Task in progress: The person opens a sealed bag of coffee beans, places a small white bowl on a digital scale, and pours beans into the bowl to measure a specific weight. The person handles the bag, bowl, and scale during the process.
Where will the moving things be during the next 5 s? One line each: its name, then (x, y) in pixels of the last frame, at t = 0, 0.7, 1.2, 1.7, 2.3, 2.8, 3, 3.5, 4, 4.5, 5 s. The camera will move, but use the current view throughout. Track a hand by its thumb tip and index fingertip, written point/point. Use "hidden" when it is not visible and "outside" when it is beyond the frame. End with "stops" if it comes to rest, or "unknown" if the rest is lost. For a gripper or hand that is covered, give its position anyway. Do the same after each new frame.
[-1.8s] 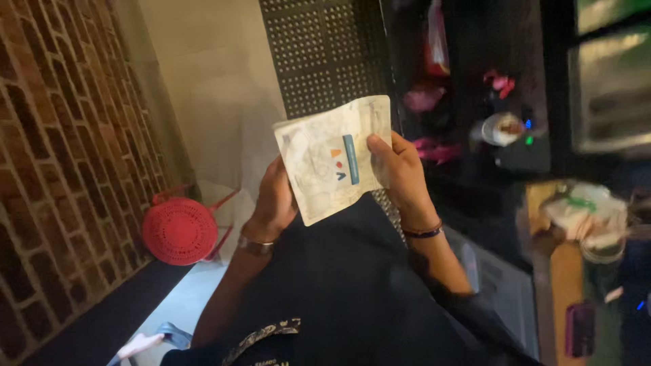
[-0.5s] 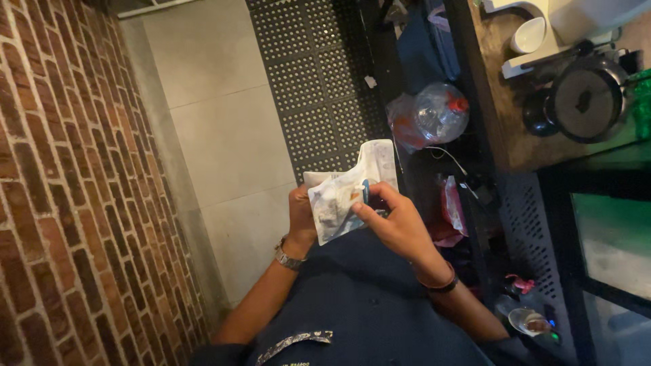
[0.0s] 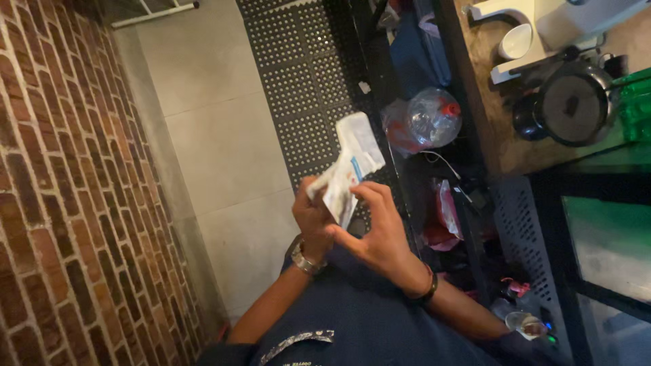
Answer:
coffee bean bag: (346, 173) (308, 177) (306, 124) outside outside outside outside outside outside outside outside
left hand: (327, 188)/(329, 184) (311, 211)/(307, 200) (280, 111)/(288, 107) outside/(300, 6) outside outside outside outside outside outside outside
right hand: (334, 229)/(356, 191) (320, 208)/(313, 188) (323, 155)/(314, 138) outside outside outside outside outside outside outside outside

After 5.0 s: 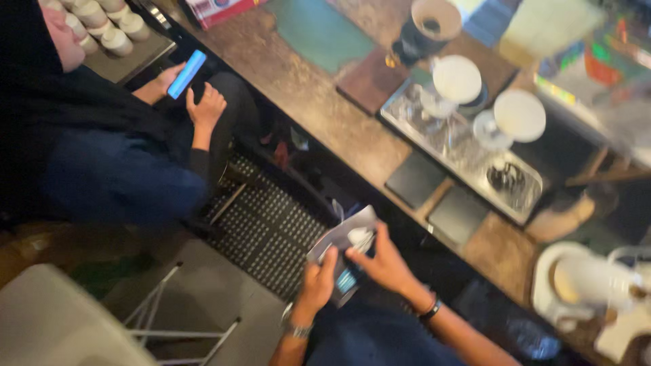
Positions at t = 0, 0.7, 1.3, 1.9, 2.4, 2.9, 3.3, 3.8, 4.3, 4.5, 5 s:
coffee bean bag: (344, 252) outside outside outside (507, 349) (451, 219) (399, 187) (344, 133) (351, 131) stops
left hand: (332, 249)/(341, 236) outside outside outside outside/(499, 364) (438, 217)/(438, 212) (388, 190)/(388, 189) (339, 140)/(324, 127) (375, 172)/(365, 149) (363, 168)/(353, 148) (391, 183)/(391, 168)
right hand: (348, 256)/(361, 225) (436, 355)/(413, 322) outside outside outside/(525, 361) (450, 238)/(451, 225) (413, 213)/(417, 201) (450, 245)/(446, 243) (455, 155)/(456, 158) (459, 149)/(458, 152) (453, 294)/(449, 289)

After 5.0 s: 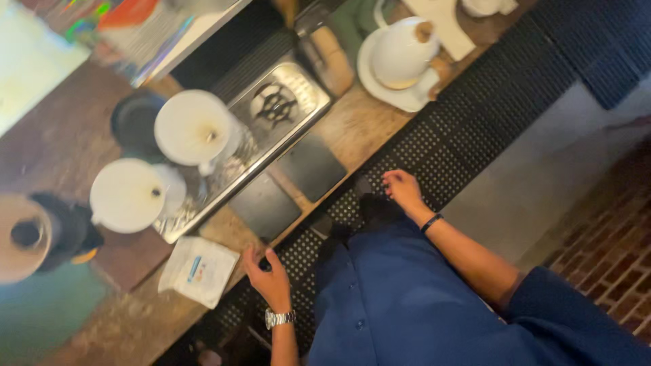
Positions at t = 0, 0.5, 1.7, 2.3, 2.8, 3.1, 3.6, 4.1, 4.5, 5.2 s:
small white bowl: (478, 6) (478, 6) (456, 115) (315, 175) (311, 169) stops
white gooseneck kettle: (404, 53) (404, 53) (404, 53) (404, 53) (404, 53) (404, 53) (411, 41) (432, 52) (456, 60) (465, 54)
white kettle lid with wooden knob: (423, 35) (423, 35) (423, 35) (423, 35) (423, 35) (423, 35) (432, 26) (450, 28) (482, 32) (492, 22)
left hand: (269, 250)/(250, 244) (348, 185)/(334, 175) (457, 135)/(432, 117) (307, 185)/(295, 180) (294, 190)/(271, 192) (355, 158)/(346, 151) (427, 96)/(418, 85) (471, 48)/(442, 24) (488, 29)/(477, 19) (501, 20)/(480, 8)
right hand: (390, 175)/(384, 175) (479, 76)/(475, 74) (465, 116)/(461, 114) (330, 173)/(328, 170) (364, 154)/(359, 151) (459, 63)/(452, 67) (444, 60)/(444, 80) (466, 55)/(463, 73) (488, 72)/(488, 87) (501, 61)/(499, 79)

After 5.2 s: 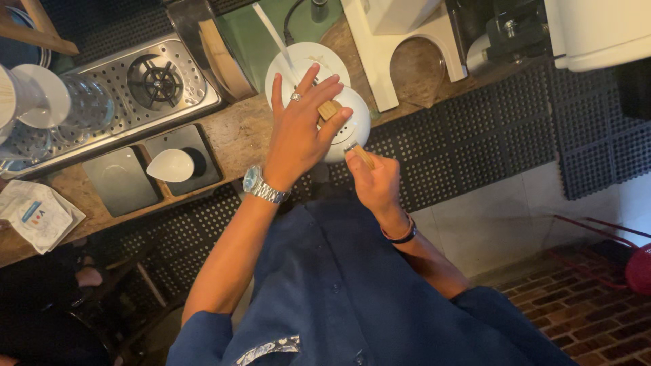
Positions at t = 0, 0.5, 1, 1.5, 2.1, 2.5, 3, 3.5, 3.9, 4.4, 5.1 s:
white gooseneck kettle: (335, 124) (336, 118) (329, 118) (327, 116) (329, 112) (332, 109) (330, 113) (330, 117) (344, 99) (351, 155) (353, 193)
white kettle lid with wooden knob: (332, 115) (330, 115) (294, 102) (238, 93) (242, 96) (306, 106) (318, 106) (321, 103) (345, 85) (351, 162) (351, 236)
left hand: (349, 115)/(340, 90) (348, 115)/(332, 82) (267, 89)/(287, 53) (181, 92)/(234, 49) (209, 88)/(248, 49) (339, 101)/(323, 72) (343, 108)/(331, 77) (343, 109)/(332, 72) (261, 159)/(258, 149) (372, 168)/(362, 126) (368, 207)/(370, 183)
right hand: (352, 153)/(352, 166) (345, 152)/(349, 164) (350, 153)/(355, 171) (365, 146)/(363, 172) (376, 137)/(378, 169) (353, 144)/(358, 160) (345, 146)/(350, 164) (347, 142)/(351, 158) (367, 121)/(362, 142) (363, 189)/(361, 196) (354, 231)/(351, 235)

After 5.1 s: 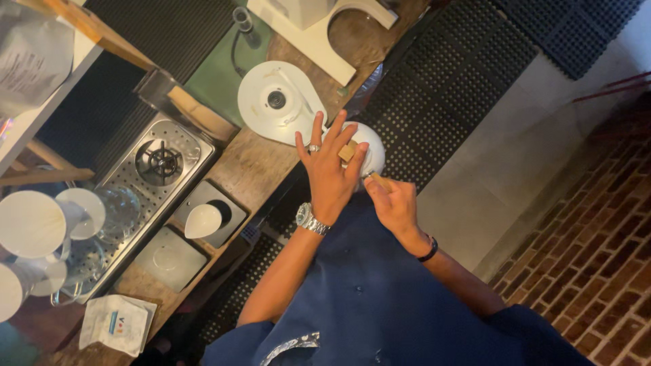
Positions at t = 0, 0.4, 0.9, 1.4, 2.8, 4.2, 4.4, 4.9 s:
white gooseneck kettle: (353, 155) (373, 162) (478, 119) (539, 11) outside stops
white kettle lid with wooden knob: (349, 154) (261, 162) (243, 169) (251, 169) stops
left hand: (364, 147)/(356, 128) (258, 158)/(245, 152) (242, 160)/(214, 169) (428, 87)/(419, 81) (460, 62)/(444, 70) (466, 40)/(451, 51) (461, 42)/(446, 49) (459, 93)/(445, 103)
right hand: (370, 180)/(371, 188) (409, 180)/(402, 194) (509, 142)/(493, 160) (570, 21)/(563, 52) outside outside outside outside

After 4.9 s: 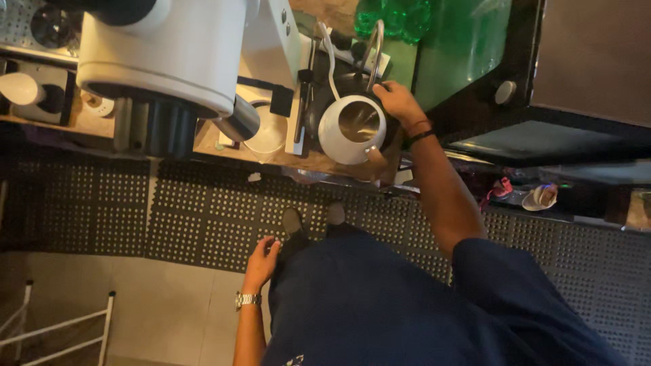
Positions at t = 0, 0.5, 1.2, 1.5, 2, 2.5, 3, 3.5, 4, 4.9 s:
left hand: (278, 243)/(272, 238) (286, 250)/(280, 243) (285, 241)/(279, 237) (279, 225)/(274, 220) (283, 229)/(277, 224) (292, 231)/(288, 225) (283, 236)/(277, 229) (182, 249)/(189, 228) outside/(43, 258) outside
right hand: (375, 86)/(378, 86) (374, 83)/(370, 92) (367, 80)/(375, 90) (365, 88)/(375, 94) (395, 75)/(394, 70) (374, 176)/(384, 163) (391, 177)/(396, 168) (195, 266)/(196, 244) (86, 291)/(90, 283) outside

